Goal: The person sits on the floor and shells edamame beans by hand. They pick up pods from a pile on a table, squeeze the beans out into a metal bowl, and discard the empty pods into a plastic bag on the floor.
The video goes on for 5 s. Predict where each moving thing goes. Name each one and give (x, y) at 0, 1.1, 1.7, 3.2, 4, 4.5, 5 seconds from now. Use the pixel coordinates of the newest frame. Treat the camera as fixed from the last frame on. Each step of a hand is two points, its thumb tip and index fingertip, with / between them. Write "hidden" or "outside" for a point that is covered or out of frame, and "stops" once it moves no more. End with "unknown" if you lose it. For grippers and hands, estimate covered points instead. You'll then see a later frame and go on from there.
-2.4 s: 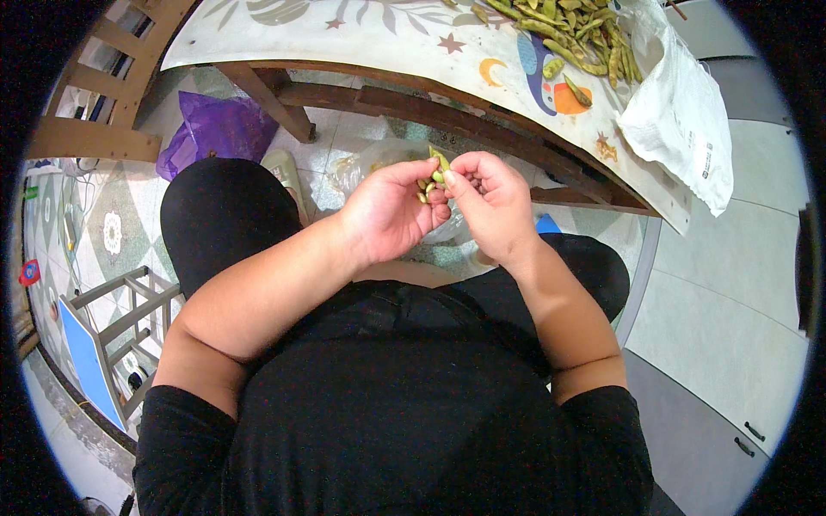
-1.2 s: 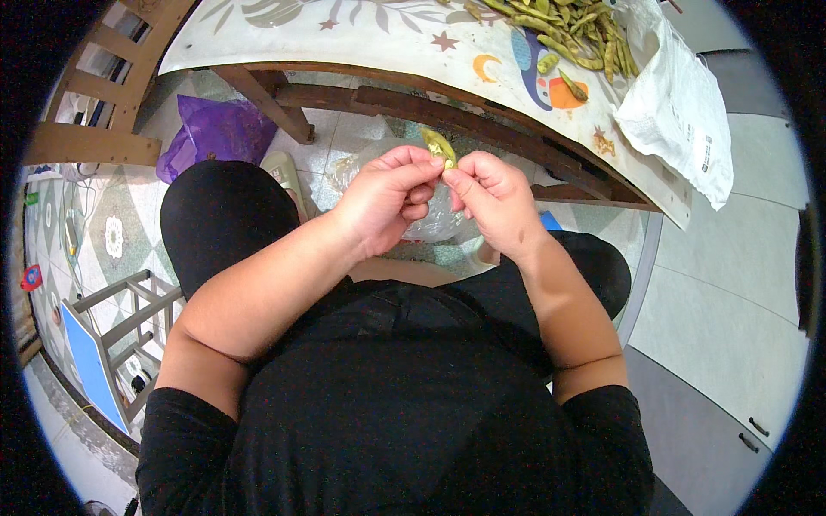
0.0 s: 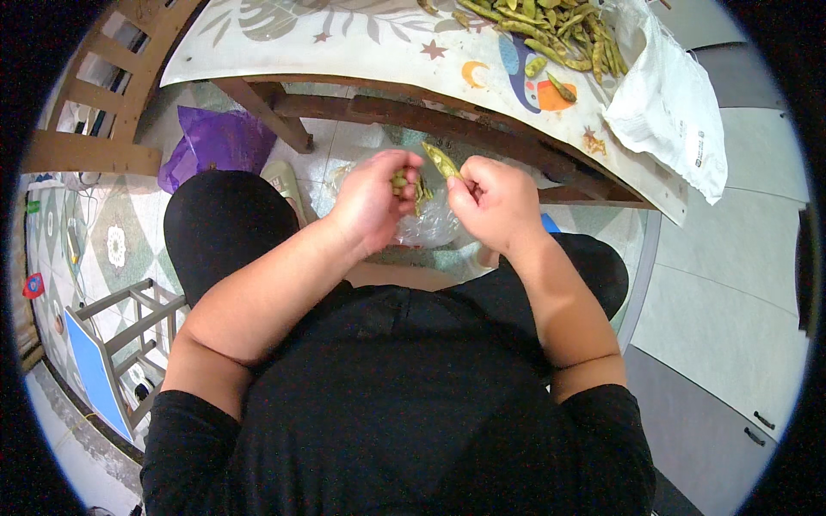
yellowish edamame pod: hidden hidden (446, 171) (420, 178) (427, 166) (424, 154) (428, 161)
handful of shelled edamame beans: (399, 183) hidden (398, 168) (403, 201) (408, 195) (403, 195) (398, 194)
left hand: (403, 157)/(416, 162) (408, 140)/(428, 144) (435, 169)/(443, 155) (411, 158)/(417, 167) (421, 173)/(430, 161) (423, 161)/(426, 165) (411, 156)/(416, 169)
right hand: (453, 182)/(470, 189) (535, 31)/(535, 20) (459, 180)/(446, 171) (428, 181)/(426, 192) (436, 168)/(430, 175) (436, 167)/(432, 150) (440, 177)/(442, 172)

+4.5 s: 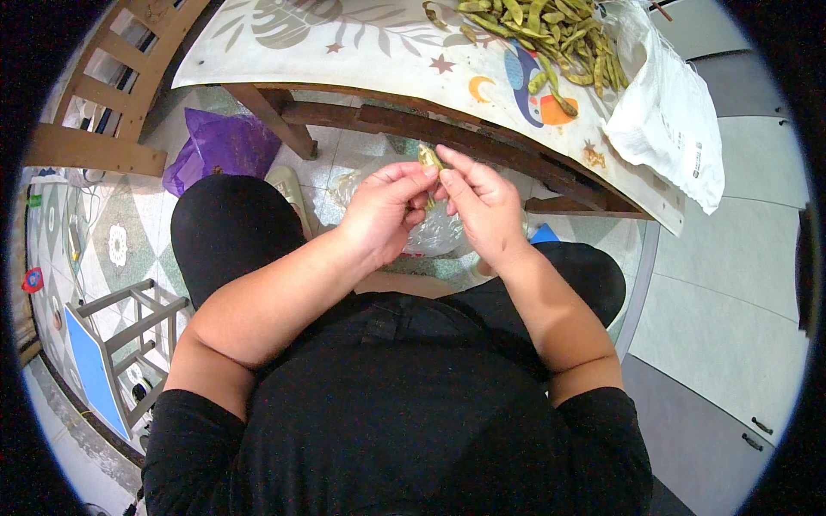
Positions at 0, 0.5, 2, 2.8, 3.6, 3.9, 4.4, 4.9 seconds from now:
green edamame pod: (549, 70) (549, 70) (549, 70) (549, 70) (504, 120) (460, 171) (458, 185) (447, 194)
handful of shelled edamame beans: (409, 204) (404, 204) (416, 206) (395, 188) (398, 180) (399, 177) (411, 182) (402, 181)
left hand: (429, 172)/(432, 175) (418, 166)/(422, 179) (428, 172)/(433, 174) (400, 153)/(415, 157) (426, 152)/(442, 153) (441, 171)/(439, 166) (446, 176)/(453, 163) (441, 186)/(434, 178)
right hand: (442, 178)/(437, 162) (446, 188)/(447, 183) (447, 178)/(444, 181) (461, 180)/(465, 173) (524, 140)/(527, 140) (483, 178)/(481, 174) (470, 178)/(457, 186) (454, 191)/(444, 204)

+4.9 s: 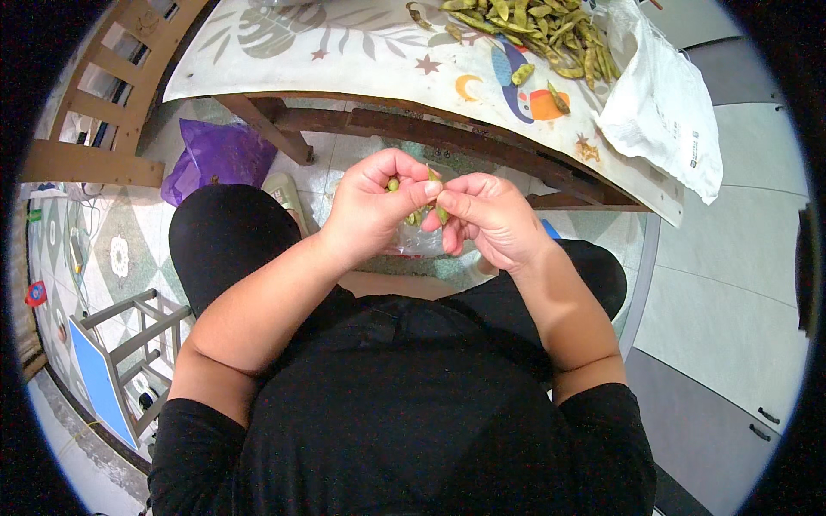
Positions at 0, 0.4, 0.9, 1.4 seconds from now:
handful of shelled edamame beans: (392, 184) (394, 188) (403, 202) (410, 213)
left hand: (432, 187)/(424, 179) (434, 189)/(426, 184) (427, 173)/(426, 182) (424, 168)/(425, 181)

